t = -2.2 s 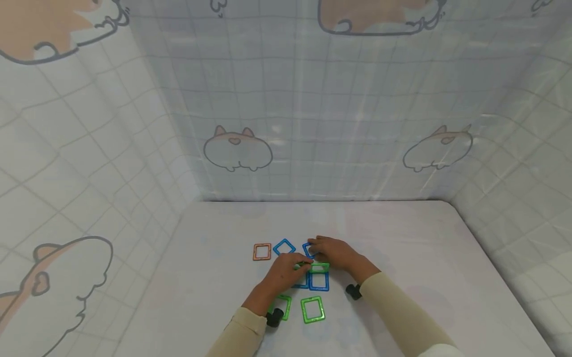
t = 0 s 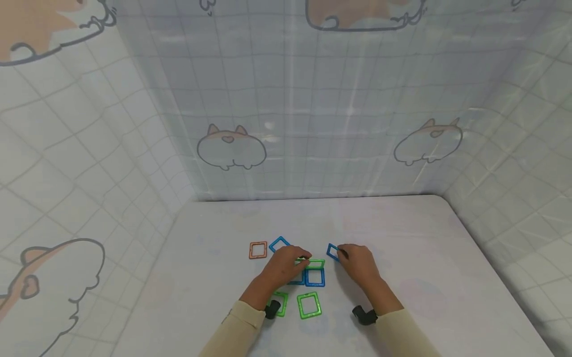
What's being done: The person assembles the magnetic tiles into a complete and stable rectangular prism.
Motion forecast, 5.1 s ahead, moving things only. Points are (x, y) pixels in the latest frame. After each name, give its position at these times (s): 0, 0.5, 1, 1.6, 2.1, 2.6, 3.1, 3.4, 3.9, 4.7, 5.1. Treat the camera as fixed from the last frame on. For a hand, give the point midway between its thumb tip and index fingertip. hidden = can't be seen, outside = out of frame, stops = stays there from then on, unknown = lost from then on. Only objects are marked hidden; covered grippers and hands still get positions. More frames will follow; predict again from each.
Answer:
blue square magnetic tile: (333, 252) (338, 258) (337, 259) (336, 259) (336, 262) (334, 271) (327, 276) stops
left hand: (304, 262) (305, 262) (309, 264) (311, 265) (312, 265) (316, 265) stops
right hand: (331, 253) (334, 259) (335, 262) (334, 265) (331, 273) (327, 283) (321, 289) (320, 288) (320, 288) (315, 288) (313, 289)

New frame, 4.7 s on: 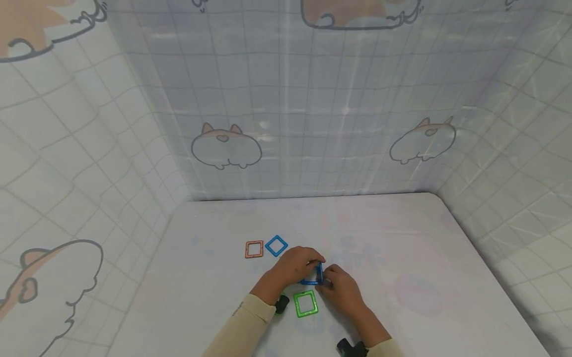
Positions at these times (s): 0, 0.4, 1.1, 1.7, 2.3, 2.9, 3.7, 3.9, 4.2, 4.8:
left hand: (315, 264) (314, 264) (297, 261) (290, 260) (280, 265) (276, 271) unknown
right hand: (311, 287) (309, 288) (309, 288) (310, 288) (309, 287) (311, 284) (310, 307) (305, 313) (301, 313) (298, 312)

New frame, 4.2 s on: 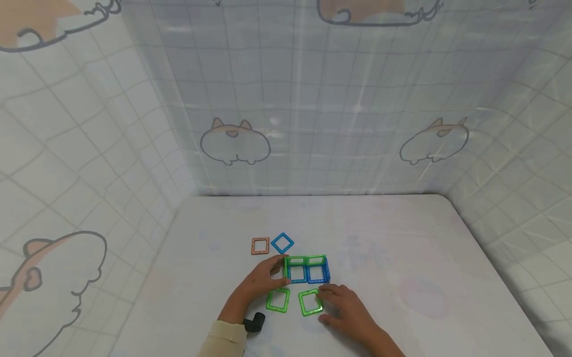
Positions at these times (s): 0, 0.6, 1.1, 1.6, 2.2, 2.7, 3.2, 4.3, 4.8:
green square magnetic tile: (311, 301) (310, 300) (313, 295) (313, 297) (307, 287) (302, 282) (299, 281) stops
right hand: (308, 312) (304, 310) (312, 300) (312, 302) (305, 288) (300, 284) (296, 282) (297, 279) (294, 293)

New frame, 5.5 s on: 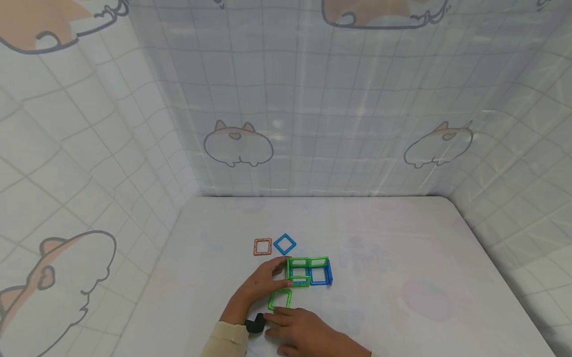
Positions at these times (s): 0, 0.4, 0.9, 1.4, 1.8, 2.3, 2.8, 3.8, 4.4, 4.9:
green square magnetic tile: (280, 299) (282, 297) (288, 308) (293, 314) (294, 315) (294, 310) (301, 307) (316, 296) (320, 289) (322, 286)
left hand: (284, 273) (284, 272) (284, 272) (284, 272) (284, 271) (285, 272) (287, 271) (302, 277) (305, 280) (307, 283)
right hand: (261, 348) (266, 339) (272, 330) (280, 328) (288, 326) (291, 318) (299, 312) (316, 300) (320, 292) (320, 290)

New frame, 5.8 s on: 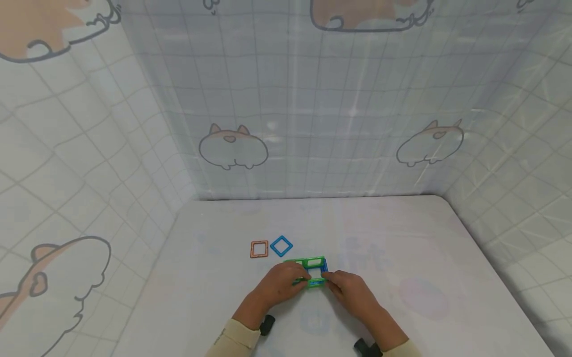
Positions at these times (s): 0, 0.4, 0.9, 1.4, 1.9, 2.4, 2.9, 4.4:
left hand: (303, 285) (303, 285) (303, 284) (303, 282) (302, 281) (296, 274) (280, 260) (254, 249)

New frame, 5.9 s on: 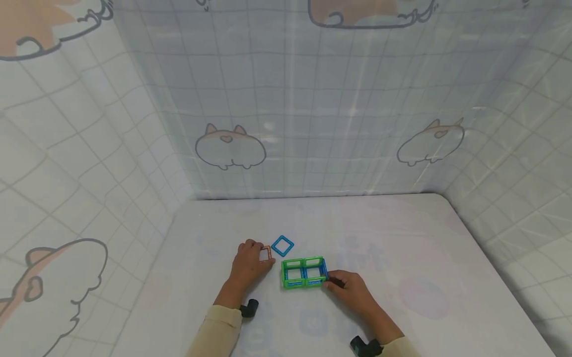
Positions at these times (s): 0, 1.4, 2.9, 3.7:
orange square magnetic tile: (263, 254) (267, 251) (271, 251) (283, 245)
blue square magnetic tile: (282, 246) (282, 246) (283, 248) (295, 244)
left hand: (259, 256) (259, 257) (262, 254) (274, 249)
right hand: (316, 283) (316, 283) (317, 283) (312, 247)

